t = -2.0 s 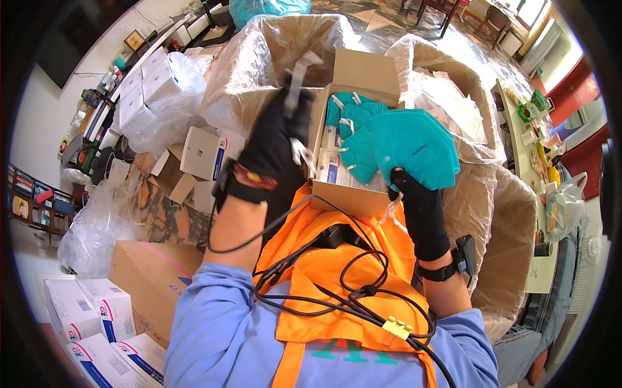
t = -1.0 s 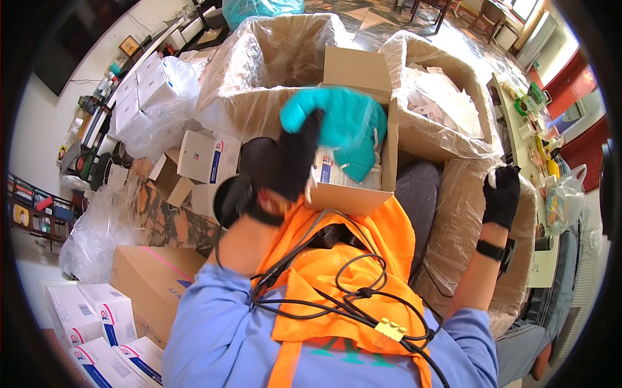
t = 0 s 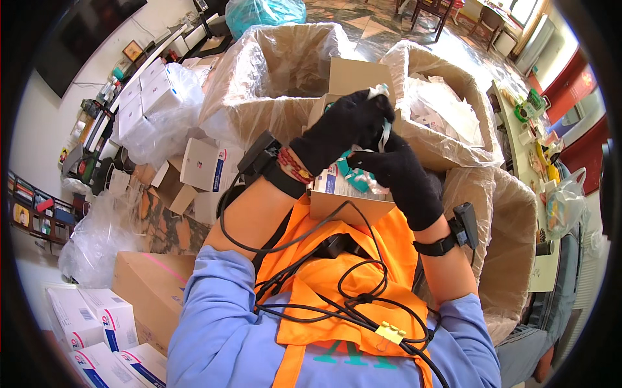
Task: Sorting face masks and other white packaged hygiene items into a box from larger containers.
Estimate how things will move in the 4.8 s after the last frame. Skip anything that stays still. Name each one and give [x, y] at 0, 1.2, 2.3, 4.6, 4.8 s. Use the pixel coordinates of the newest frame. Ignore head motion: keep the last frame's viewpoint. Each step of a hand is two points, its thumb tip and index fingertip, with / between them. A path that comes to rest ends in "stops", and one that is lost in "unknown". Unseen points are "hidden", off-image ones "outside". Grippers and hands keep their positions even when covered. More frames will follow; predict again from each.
bunch of white elastic straps: [383, 114] [404, 157] [390, 178] [424, 213] [400, 179]
left hand: [377, 100]/[386, 112] [361, 152]/[375, 147] [372, 187]/[375, 186] [239, 204]/[240, 201] [251, 158]/[247, 145]
right hand: [365, 147]/[359, 132] [418, 143]/[394, 137] [384, 167]/[386, 137] [457, 193]/[471, 145] [415, 168]/[436, 113]

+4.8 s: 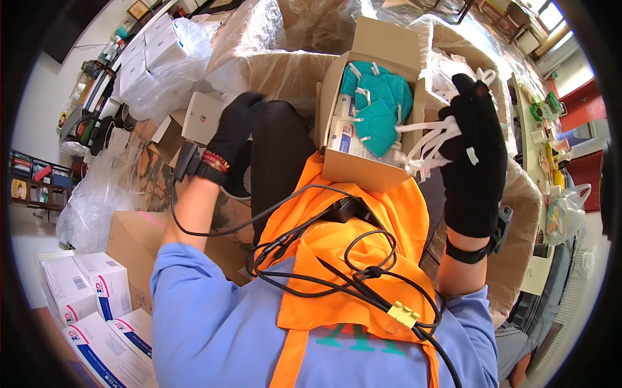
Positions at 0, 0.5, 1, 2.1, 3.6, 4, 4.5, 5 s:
bunch of white elastic straps: [432, 142] [439, 135] [433, 135] [453, 163] [518, 242] hidden hidden hidden
stack of teal face masks: [377, 105] [377, 105] [377, 105] [377, 105] [377, 105] [377, 105] [394, 121] [416, 104]
left hand: [264, 108]/[260, 94] [417, 167]/[428, 151] [404, 139]/[422, 150] [398, 170]/[398, 177] [240, 153]/[237, 151] [369, 88]/[367, 71] [385, 120]/[377, 94] [380, 98]/[382, 85]
right hand: [449, 134]/[477, 83] [476, 107]/[470, 81] [488, 105]/[475, 86] [477, 138]/[470, 123] [508, 246]/[516, 230] [493, 256]/[501, 242] [492, 252]/[504, 240] [499, 206]/[510, 195]

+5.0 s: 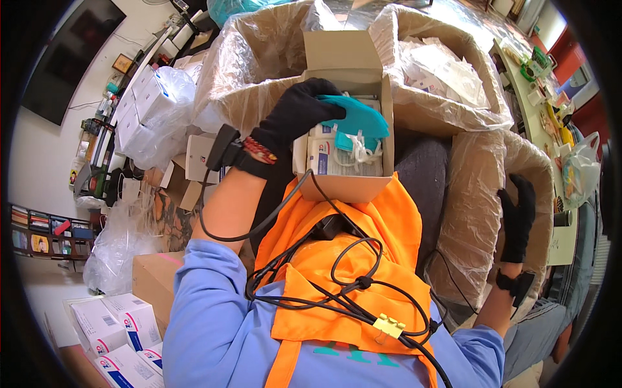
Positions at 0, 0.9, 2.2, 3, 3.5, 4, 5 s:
stack of teal face masks: [358, 117] [394, 100] [385, 105] [389, 110] [365, 138] [388, 208] hidden
bunch of white elastic straps: hidden [378, 148] [361, 171] [374, 170] hidden hidden [321, 102]
left hand: [342, 115]/[343, 101] [365, 137]/[370, 126] [358, 130]/[359, 148] [317, 112]/[338, 121] [377, 145]/[372, 138] [376, 224]/[384, 205] [316, 57]/[325, 68]
right hand: [503, 193]/[512, 178] [416, 103]/[412, 91] [388, 128]/[383, 122] [381, 149]/[375, 144] [415, 125]/[408, 130] [475, 123]/[476, 119] [397, 126]/[394, 98]

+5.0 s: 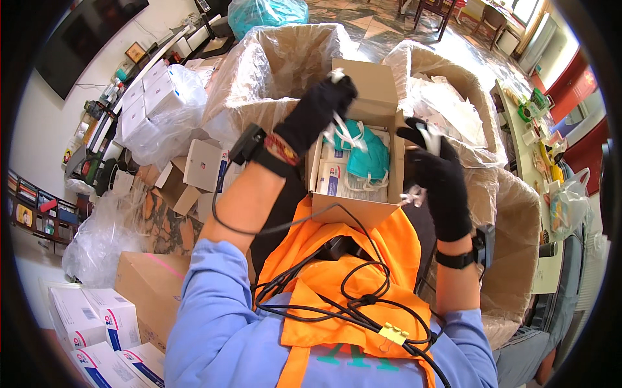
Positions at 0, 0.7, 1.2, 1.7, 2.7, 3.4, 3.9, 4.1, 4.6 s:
bunch of white elastic straps: [346, 126] [411, 141] [387, 210] [487, 214] [428, 200] [395, 261] [553, 242] [499, 250] hidden
left hand: [346, 83]/[352, 95] [389, 176]/[399, 150] [363, 231]/[369, 225] [249, 199]/[249, 201] [385, 215]/[379, 219] [352, 261]/[352, 255] [249, 191]/[251, 193] [242, 212]/[242, 208] [364, 162]/[348, 155]
right hand: [414, 158]/[413, 132] [404, 136]/[389, 133] [371, 234]/[374, 222] [466, 236]/[470, 224] [462, 164]/[469, 144] [378, 270]/[373, 272] [537, 242]/[536, 241] [497, 260]/[504, 245] [488, 267]/[493, 267]

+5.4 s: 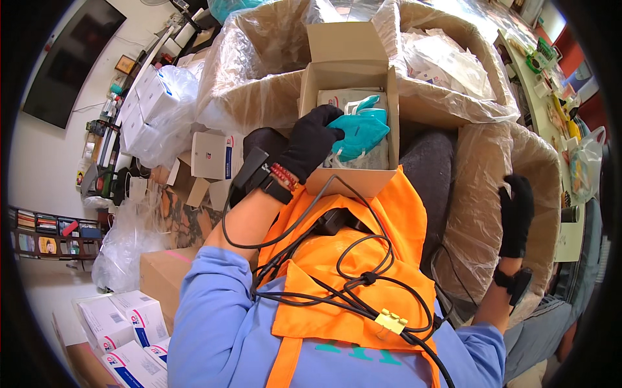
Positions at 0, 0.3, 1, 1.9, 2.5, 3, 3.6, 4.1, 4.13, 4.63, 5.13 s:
stack of teal face masks: [360, 131] [358, 136] [369, 118] [369, 86] [376, 109] [382, 148] [417, 118] [416, 114] [416, 115] [413, 118] [413, 144]
bunch of white elastic straps: hidden hidden hidden [341, 136] [337, 150] [338, 141] [378, 162] [374, 162] [374, 162] [388, 150] [246, 106]
left hand: [342, 134]/[341, 117] [340, 144]/[340, 129] [330, 145]/[329, 131] [333, 87]/[341, 90] [327, 111]/[339, 120] [322, 91]/[317, 107] [388, 162]/[387, 123] [369, 124]/[375, 115] [373, 125]/[379, 113] [381, 154]/[381, 147] [211, 89]/[222, 91]
right hand: [504, 190]/[508, 178] [398, 140]/[401, 115] [412, 109]/[407, 101] [382, 112]/[380, 103] [360, 140]/[363, 117] [363, 181]/[363, 169] [439, 128]/[423, 117] [419, 131]/[405, 130] [420, 130]/[406, 131] [399, 143]/[396, 143] [384, 179]/[387, 171]

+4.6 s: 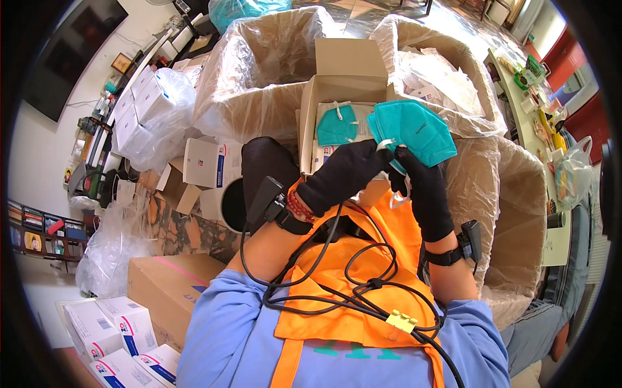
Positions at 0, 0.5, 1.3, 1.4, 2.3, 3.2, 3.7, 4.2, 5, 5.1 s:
stack of teal face masks: [412, 132] [413, 156] [374, 143] [373, 150] [301, 80] hidden hidden hidden hidden hidden
bunch of white elastic straps: [391, 160] [255, 111] [411, 201] [409, 199] [443, 174] [395, 119] [405, 122] [406, 133] [405, 151] [386, 165]
left hand: [384, 164]/[383, 157] [222, 90]/[232, 93] [381, 153]/[380, 156] [386, 158]/[384, 161] [289, 50]/[293, 61] [385, 155]/[389, 142] [384, 163]/[393, 161] [379, 159]/[384, 176] [380, 176]/[382, 174] [379, 180]/[382, 175]
right hand: [402, 154]/[399, 154] [388, 187]/[391, 179] [422, 156]/[412, 166] [426, 152]/[417, 160] [473, 141]/[466, 142] [397, 117]/[384, 110] [413, 127]/[397, 124] [402, 147]/[395, 137] [400, 155]/[399, 155] [376, 180]/[384, 176]

